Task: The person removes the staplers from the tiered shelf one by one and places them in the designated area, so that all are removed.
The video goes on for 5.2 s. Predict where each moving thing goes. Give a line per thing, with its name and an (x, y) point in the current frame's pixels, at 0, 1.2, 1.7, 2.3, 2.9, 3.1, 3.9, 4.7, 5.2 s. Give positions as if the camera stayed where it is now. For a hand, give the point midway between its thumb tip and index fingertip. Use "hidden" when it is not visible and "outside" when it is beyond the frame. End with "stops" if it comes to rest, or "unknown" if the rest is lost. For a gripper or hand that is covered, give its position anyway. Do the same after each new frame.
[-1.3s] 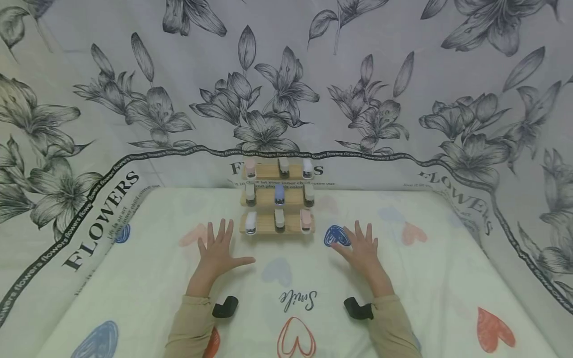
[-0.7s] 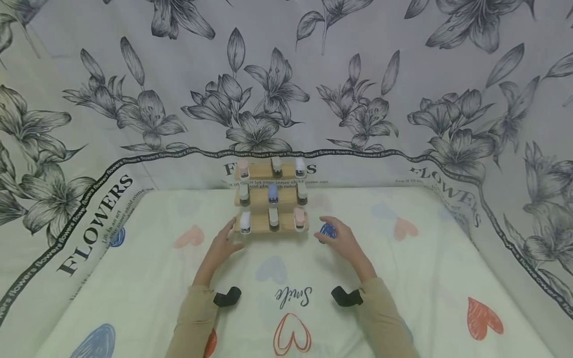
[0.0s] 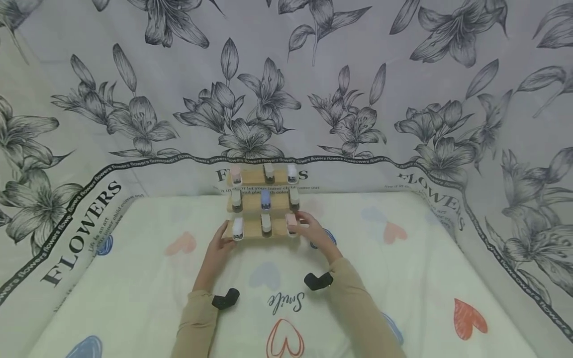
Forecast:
pink mini stapler: (292, 224) (312, 228) (315, 233) stops
right hand: (285, 218) (306, 224) (309, 227) (310, 231) (310, 230) (309, 230) (311, 221) (279, 220) (261, 219)

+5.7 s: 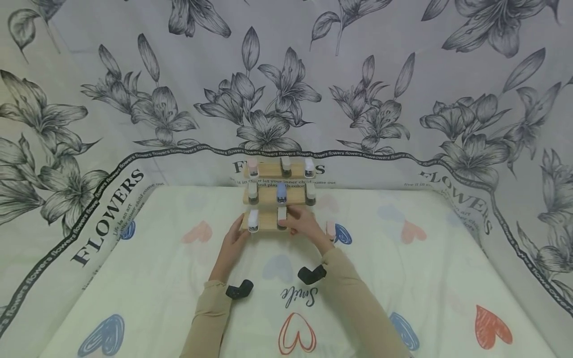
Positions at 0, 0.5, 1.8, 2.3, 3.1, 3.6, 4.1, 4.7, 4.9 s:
gray-beige mini stapler: (282, 218) (282, 218) (316, 227) (333, 226) (350, 230) (353, 233) stops
right hand: (275, 213) (275, 214) (311, 223) (332, 218) (347, 225) (348, 228) stops

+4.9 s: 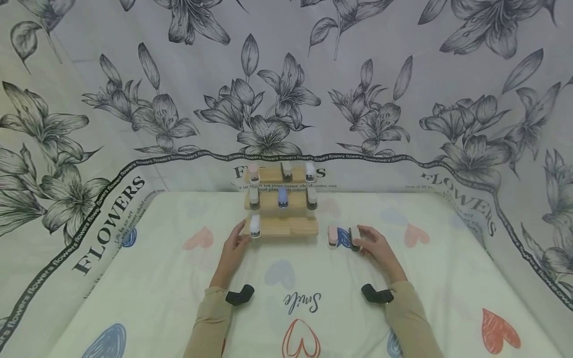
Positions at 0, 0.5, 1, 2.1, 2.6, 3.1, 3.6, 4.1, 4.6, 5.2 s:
white mini stapler: (255, 226) (255, 226) (255, 226) (267, 233) (290, 234) (315, 232) (337, 231) (355, 229) (371, 230) (374, 237)
right hand: (351, 233) (326, 228) (263, 229) (259, 229) (284, 231) (311, 228) (334, 228) (353, 224) (368, 227) (369, 234)

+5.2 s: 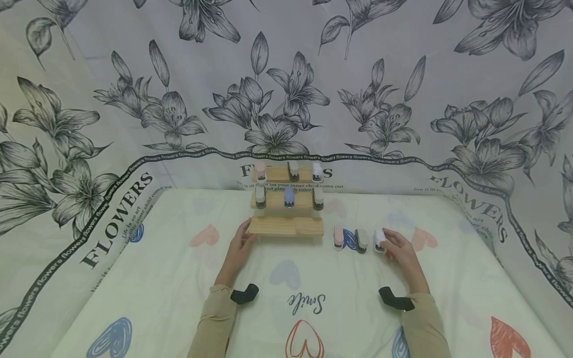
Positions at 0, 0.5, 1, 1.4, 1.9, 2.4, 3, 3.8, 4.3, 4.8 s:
gray-beige mini stapler: (318, 199) (318, 199) (318, 199) (318, 199) (318, 199) (318, 199) (318, 199) (318, 199) (318, 200) (323, 209)
right hand: (376, 236) (377, 239) (378, 240) (378, 240) (378, 240) (382, 225) (344, 195) (313, 194) (313, 196) (318, 206)

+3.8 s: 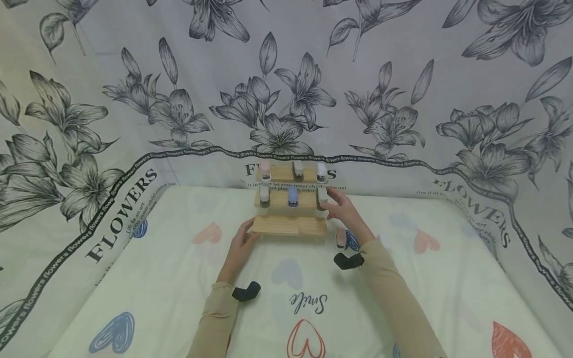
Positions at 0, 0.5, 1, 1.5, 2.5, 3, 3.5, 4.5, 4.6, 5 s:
gray-beige mini stapler: (322, 199) (322, 200) (327, 210) (343, 224) (345, 266) stops
right hand: (318, 194) (317, 196) (322, 206) (339, 220) (340, 263) stops

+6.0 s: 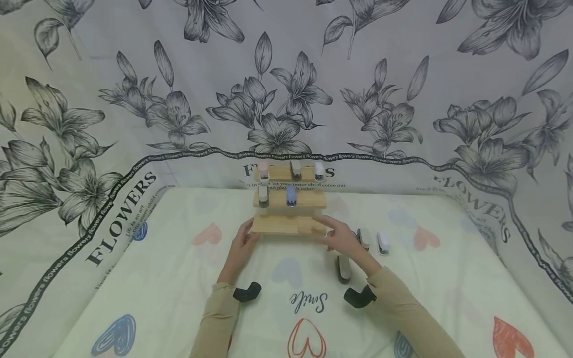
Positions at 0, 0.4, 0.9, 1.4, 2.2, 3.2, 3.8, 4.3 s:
blue mini stapler: (292, 196) (292, 196) (291, 195) (292, 197) (301, 207) (340, 240) (361, 259) (366, 266)
right hand: (308, 226) (294, 206) (287, 194) (284, 195) (291, 208) (330, 241) (351, 260) (356, 268)

